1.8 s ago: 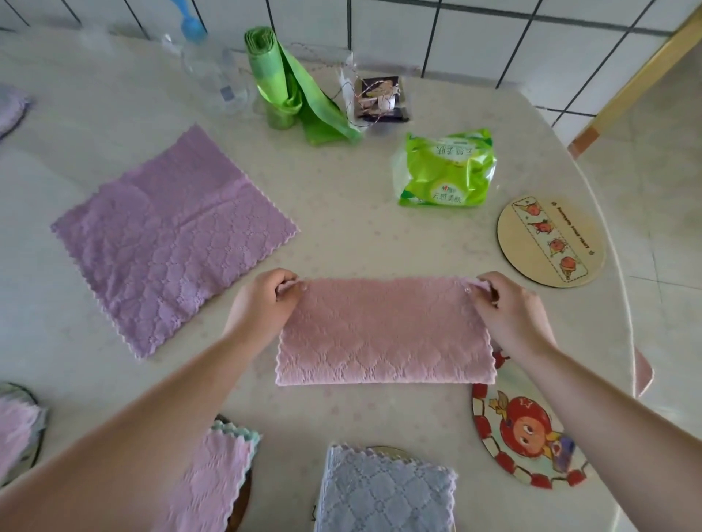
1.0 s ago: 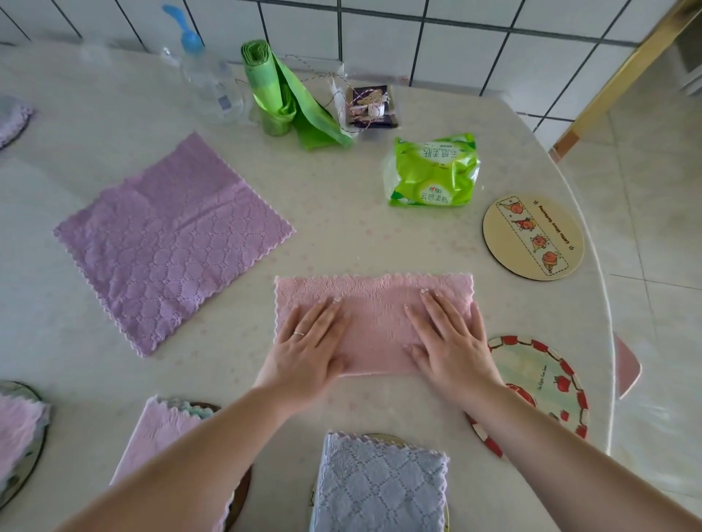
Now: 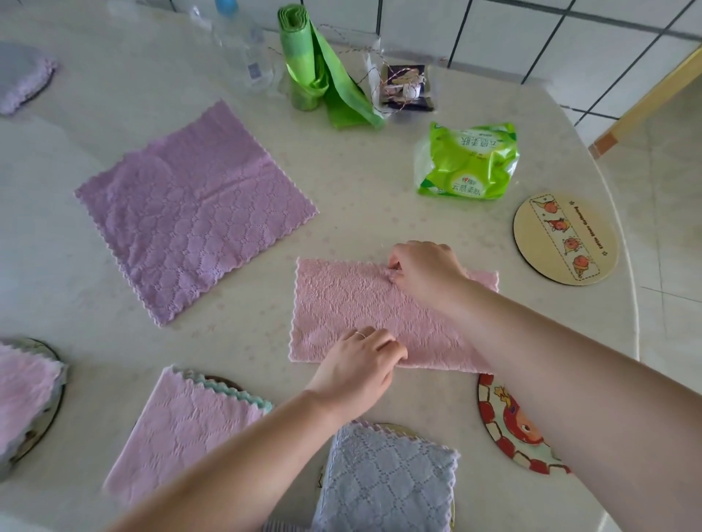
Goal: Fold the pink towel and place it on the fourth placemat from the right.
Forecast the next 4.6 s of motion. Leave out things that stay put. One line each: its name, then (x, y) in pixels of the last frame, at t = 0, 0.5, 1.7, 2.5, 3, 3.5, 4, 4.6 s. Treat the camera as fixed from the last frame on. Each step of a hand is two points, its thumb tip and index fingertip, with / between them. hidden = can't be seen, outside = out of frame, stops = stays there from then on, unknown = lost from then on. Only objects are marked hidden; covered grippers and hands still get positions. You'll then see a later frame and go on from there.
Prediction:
pink towel: (393, 315) (372, 306) (371, 330) (368, 322) (370, 321) (372, 320) stops
left hand: (390, 367)/(402, 360) (324, 293)/(340, 288) (333, 343)/(327, 347) (332, 317)/(330, 325) (322, 289)/(322, 270) (321, 288)/(320, 285) (318, 279)/(317, 282) (352, 319)/(357, 293)
right hand: (391, 268)/(389, 259) (413, 287)/(416, 287) (416, 336)/(414, 344) (403, 295)/(408, 288) (393, 275)/(400, 272) (392, 266)/(390, 269) (394, 261)/(400, 270) (395, 295)/(389, 273)

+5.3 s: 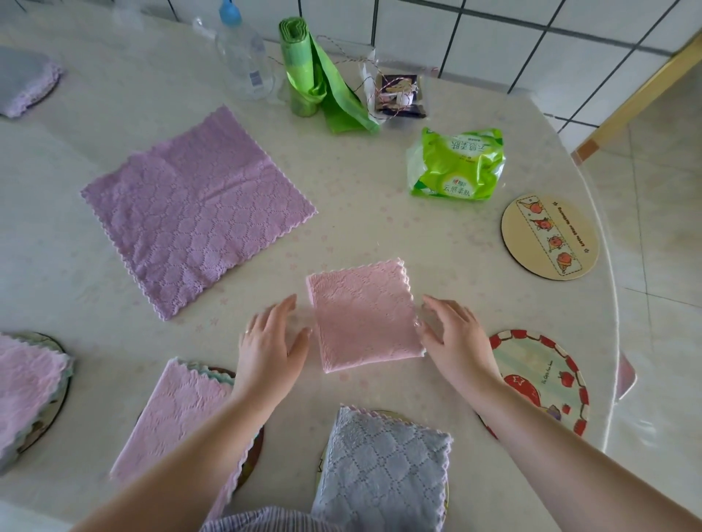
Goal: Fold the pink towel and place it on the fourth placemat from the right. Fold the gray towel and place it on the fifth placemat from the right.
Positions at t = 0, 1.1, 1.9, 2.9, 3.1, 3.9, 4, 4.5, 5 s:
pink towel: (364, 315) (518, 392) (526, 386) (544, 379) stops
gray and purple two-sided towel: (197, 211) (197, 211) (197, 211) (197, 211) (197, 211) (196, 204) (199, 208) (223, 269) (223, 191)
left hand: (306, 325)/(293, 295) (481, 384)/(497, 364) (511, 409)/(518, 371) (203, 348)/(213, 336) (136, 346)/(155, 327) (147, 291)/(156, 278) (148, 284)/(154, 259) (102, 298)/(104, 282) (15, 98)/outside
right hand: (419, 318)/(424, 289) (574, 415)/(574, 403) (585, 419)/(587, 375) (274, 388)/(274, 360) (162, 371)/(180, 334) (163, 317)/(174, 281) (182, 318)/(190, 284) (279, 327)/(282, 302) (326, 164)/(321, 163)

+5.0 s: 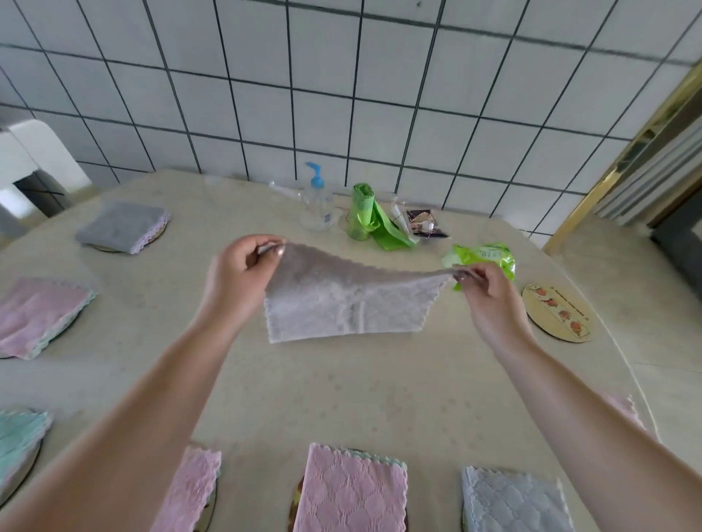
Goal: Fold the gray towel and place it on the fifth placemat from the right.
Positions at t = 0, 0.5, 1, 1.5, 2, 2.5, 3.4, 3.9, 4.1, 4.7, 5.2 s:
gray and purple two-sided towel: (353, 296) (356, 346) (356, 369) (356, 365) (355, 363) (353, 359) (347, 358) (338, 365) (338, 364) (328, 342) (325, 364)
left hand: (279, 248)/(287, 243) (287, 357)/(300, 354) (287, 347)/(291, 346) (291, 317)/(290, 322) (288, 314)/(284, 313) (338, 368)/(335, 347) (354, 388)/(367, 385) (295, 370)/(304, 362) (301, 392)/(319, 364) (307, 367)/(321, 352) (290, 366)/(288, 385)
right hand: (462, 272)/(458, 272) (465, 368)/(461, 369) (432, 347)/(428, 349) (419, 322)/(418, 324) (415, 312)/(421, 314) (361, 364)/(363, 345) (355, 327)/(345, 327) (367, 341)/(353, 339) (375, 352)/(371, 349) (378, 367)/(363, 347) (361, 367)/(364, 370)

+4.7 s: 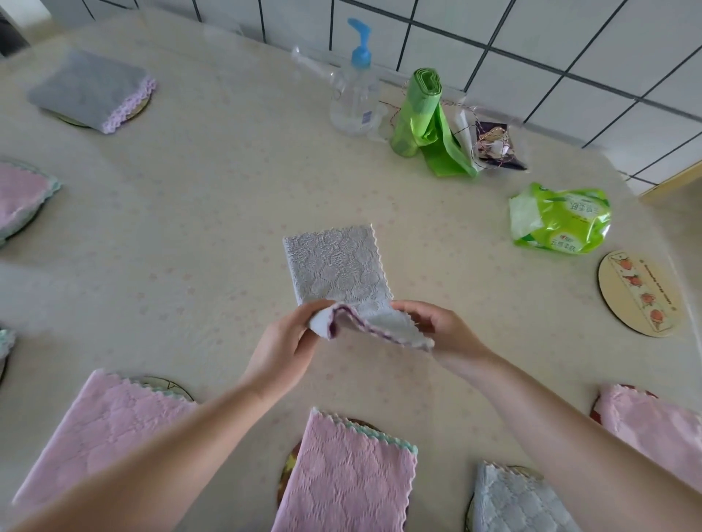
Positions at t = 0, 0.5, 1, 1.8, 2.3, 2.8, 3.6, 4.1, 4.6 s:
gray and purple two-sided towel: (346, 287) (338, 313) (339, 315) (339, 310) (341, 315) (344, 335) outside outside (684, 374)
left hand: (317, 324)/(336, 310) (296, 319)/(291, 340) (305, 316)/(307, 274) (326, 323)/(325, 296) (307, 315)/(287, 274) (297, 344)/(304, 323) outside/(588, 526) outside/(680, 531) (654, 383)/(691, 362)
right hand: (404, 336)/(389, 307) (383, 330)/(387, 337) (376, 310)/(386, 331) (354, 309)/(357, 279) (374, 312)/(389, 272) (367, 344)/(367, 353) outside outside outside

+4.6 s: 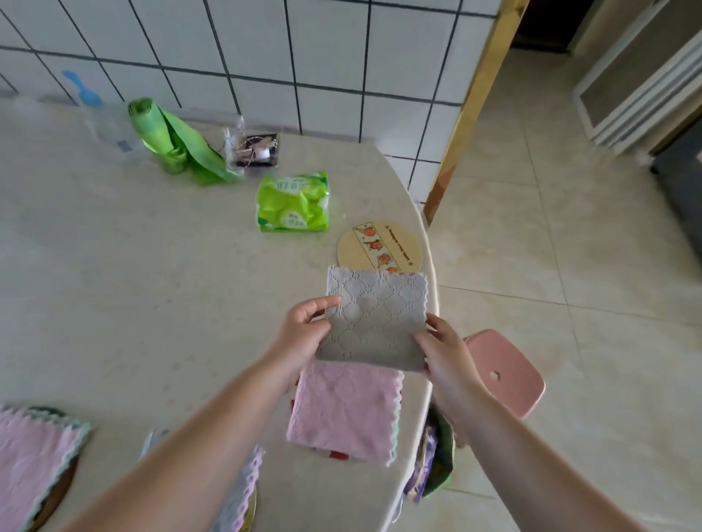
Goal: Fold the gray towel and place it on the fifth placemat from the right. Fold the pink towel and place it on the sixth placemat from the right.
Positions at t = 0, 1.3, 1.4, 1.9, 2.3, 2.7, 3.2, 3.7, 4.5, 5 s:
pink towel: (347, 410) (347, 410) (347, 410) (347, 410) (347, 410) (347, 410) (348, 397) stops
gray and purple two-sided towel: (375, 318) (382, 252) stops
folded gray towel: (228, 488) (228, 488) (228, 488) (228, 488) (228, 488) (228, 488) (228, 488) (228, 488) (228, 488) (214, 491)
left hand: (324, 328)/(344, 301) (344, 254)/(346, 241) (340, 259)/(335, 250) (334, 265)/(334, 259) (368, 307)/(362, 280) (290, 337)/(300, 328) (306, 389)/(301, 383) (296, 392)/(304, 389) (172, 420)/(178, 403) (128, 497)/(132, 480)
right hand: (413, 329)/(412, 312) (409, 269)/(413, 242) (409, 279)/(414, 252) (414, 289)/(410, 268) (388, 315)/(393, 288) (410, 362)/(406, 339) (384, 417)/(382, 379) (383, 417)/(382, 378) (302, 490)/(308, 448) (229, 522)/(248, 477)

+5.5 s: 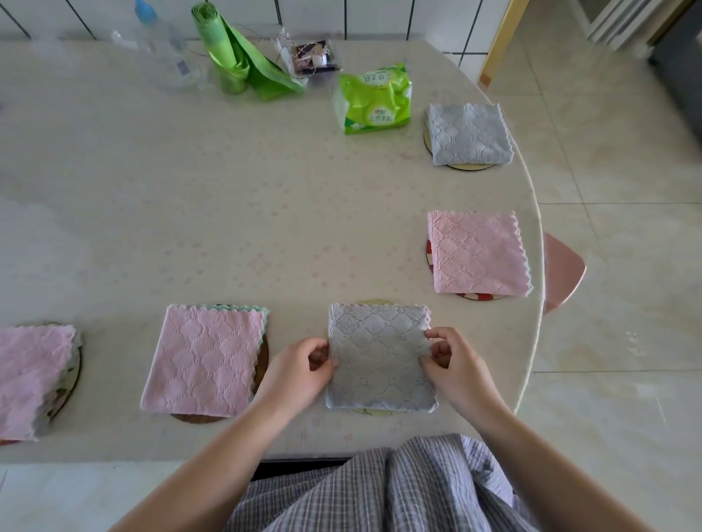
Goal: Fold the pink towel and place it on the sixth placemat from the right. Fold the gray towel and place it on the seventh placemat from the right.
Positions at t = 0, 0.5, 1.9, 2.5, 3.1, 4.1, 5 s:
folded pink towel with green trim: (205, 360) (205, 360) (222, 362) (216, 364) (231, 358) stops
folded pink towel: (33, 378) (33, 378) (33, 378) (33, 378) (54, 377) (78, 376) (85, 371)
left hand: (335, 357)/(336, 345) (360, 377)/(356, 340) (167, 358)/(134, 379) (134, 350)/(130, 349) outside outside outside/(13, 364)
right hand: (421, 358)/(422, 334) (390, 378)/(387, 343) (245, 354)/(253, 376) (234, 329)/(238, 324) (77, 372)/(75, 373) (59, 349)/(69, 339) (6, 404)/(42, 361)

